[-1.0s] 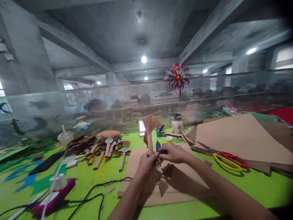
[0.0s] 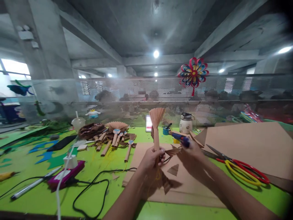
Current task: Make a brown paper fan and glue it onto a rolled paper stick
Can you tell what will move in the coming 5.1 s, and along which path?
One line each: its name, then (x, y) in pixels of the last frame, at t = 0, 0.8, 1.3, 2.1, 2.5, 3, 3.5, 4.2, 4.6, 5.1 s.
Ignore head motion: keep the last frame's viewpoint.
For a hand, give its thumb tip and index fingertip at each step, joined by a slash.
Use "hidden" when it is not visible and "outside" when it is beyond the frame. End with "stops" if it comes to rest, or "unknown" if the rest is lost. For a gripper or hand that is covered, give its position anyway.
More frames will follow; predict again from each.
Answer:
brown paper fan on rolled stick: (156, 133) (163, 136) (164, 137) stops
blue hot glue gun: (172, 146) (187, 146) (186, 146) (187, 145) (187, 146) (187, 148) (188, 146) (187, 146) (186, 146) (186, 149)
small pleated brown paper fan: (172, 153) (179, 166) (178, 166) (178, 165) stops
left hand: (167, 151)/(164, 153) (171, 159)/(170, 159) stops

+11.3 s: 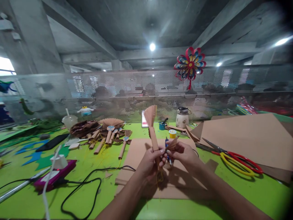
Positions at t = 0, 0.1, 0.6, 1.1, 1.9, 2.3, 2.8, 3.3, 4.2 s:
brown paper fan on rolled stick: (152, 133) (152, 133) (161, 135) (169, 135) (168, 135) (171, 135) (171, 135) (172, 136) (167, 134)
small pleated brown paper fan: (172, 145) (173, 146) (179, 141) (184, 139) (179, 142) (180, 143) (180, 144) (177, 147) (173, 145)
left hand: (166, 151)/(165, 151) (166, 151)/(165, 150) (167, 151)/(170, 152) (171, 151)/(172, 155) (169, 152)/(168, 154) (171, 154)/(170, 155) (171, 151)/(170, 155) (170, 150)/(165, 158) (163, 149)/(163, 152)
right hand: (169, 153)/(167, 145) (169, 154)/(168, 143) (176, 147)/(176, 143) (180, 144)/(181, 139) (177, 148)/(177, 144) (176, 146)/(178, 143) (176, 149)/(175, 146) (175, 151)/(171, 149) (174, 150)/(176, 147)

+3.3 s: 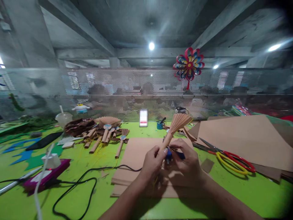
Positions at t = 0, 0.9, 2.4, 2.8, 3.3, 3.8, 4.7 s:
brown paper fan on rolled stick: (170, 135) (166, 133) (168, 133) (168, 133) (168, 134) (165, 133) (164, 132)
left hand: (168, 150)/(163, 157) (161, 148)/(161, 152) (161, 150)/(160, 153) (161, 151)/(160, 152) (161, 149)/(160, 152) (158, 148)/(157, 151) (157, 147)/(156, 150)
right hand: (173, 151)/(169, 148) (172, 150)/(174, 146) (171, 147)/(171, 148) (171, 146)/(171, 148) (171, 148)/(170, 147) (184, 137)/(175, 141) (179, 139)/(175, 146)

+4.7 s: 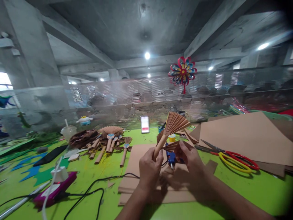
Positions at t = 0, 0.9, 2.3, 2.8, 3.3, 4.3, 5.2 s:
brown paper fan on rolled stick: (165, 137) (160, 133) (151, 135) (151, 135) (156, 135) (158, 137) (154, 136)
small pleated brown paper fan: (173, 147) (165, 138) (155, 135) (157, 135) (158, 133) (161, 135) (156, 134)
left hand: (160, 152)/(160, 155) (158, 152)/(161, 151) (156, 152)/(155, 153) (159, 148)/(154, 151) (160, 147)/(163, 145) (159, 151)/(164, 149) (157, 149)/(160, 146)
right hand: (180, 143)/(177, 150) (174, 145)/(174, 148) (172, 150)/(171, 153) (171, 152)/(172, 156) (171, 152)/(172, 155) (172, 155)/(171, 160) (170, 157)/(170, 162)

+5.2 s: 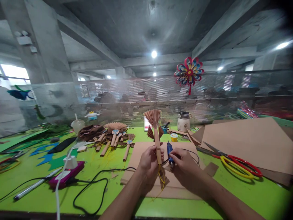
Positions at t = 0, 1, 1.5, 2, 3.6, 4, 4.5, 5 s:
brown paper fan on rolled stick: (157, 134) (153, 135) (134, 128) (141, 136) (152, 133) (154, 134) (157, 134) (157, 134)
blue hot glue gun: (170, 153) (171, 153) (172, 154) (171, 153) (178, 148) (173, 147) stops
small pleated brown paper fan: (158, 133) (156, 133) (140, 127) (145, 135) (150, 135) (152, 137) (155, 136) (155, 136)
left hand: (158, 147)/(161, 145) (158, 146)/(156, 145) (137, 148)/(133, 146) (144, 145)/(145, 147) (156, 146)/(152, 146) (157, 149)/(153, 153) (156, 147)/(156, 155) (156, 147)/(156, 155)
right hand: (171, 155)/(170, 160) (171, 155)/(170, 159) (173, 156)/(172, 160) (175, 159)/(172, 162) (179, 155)/(175, 147) (175, 154)/(172, 158) (174, 153)/(173, 159) (174, 152)/(176, 161)

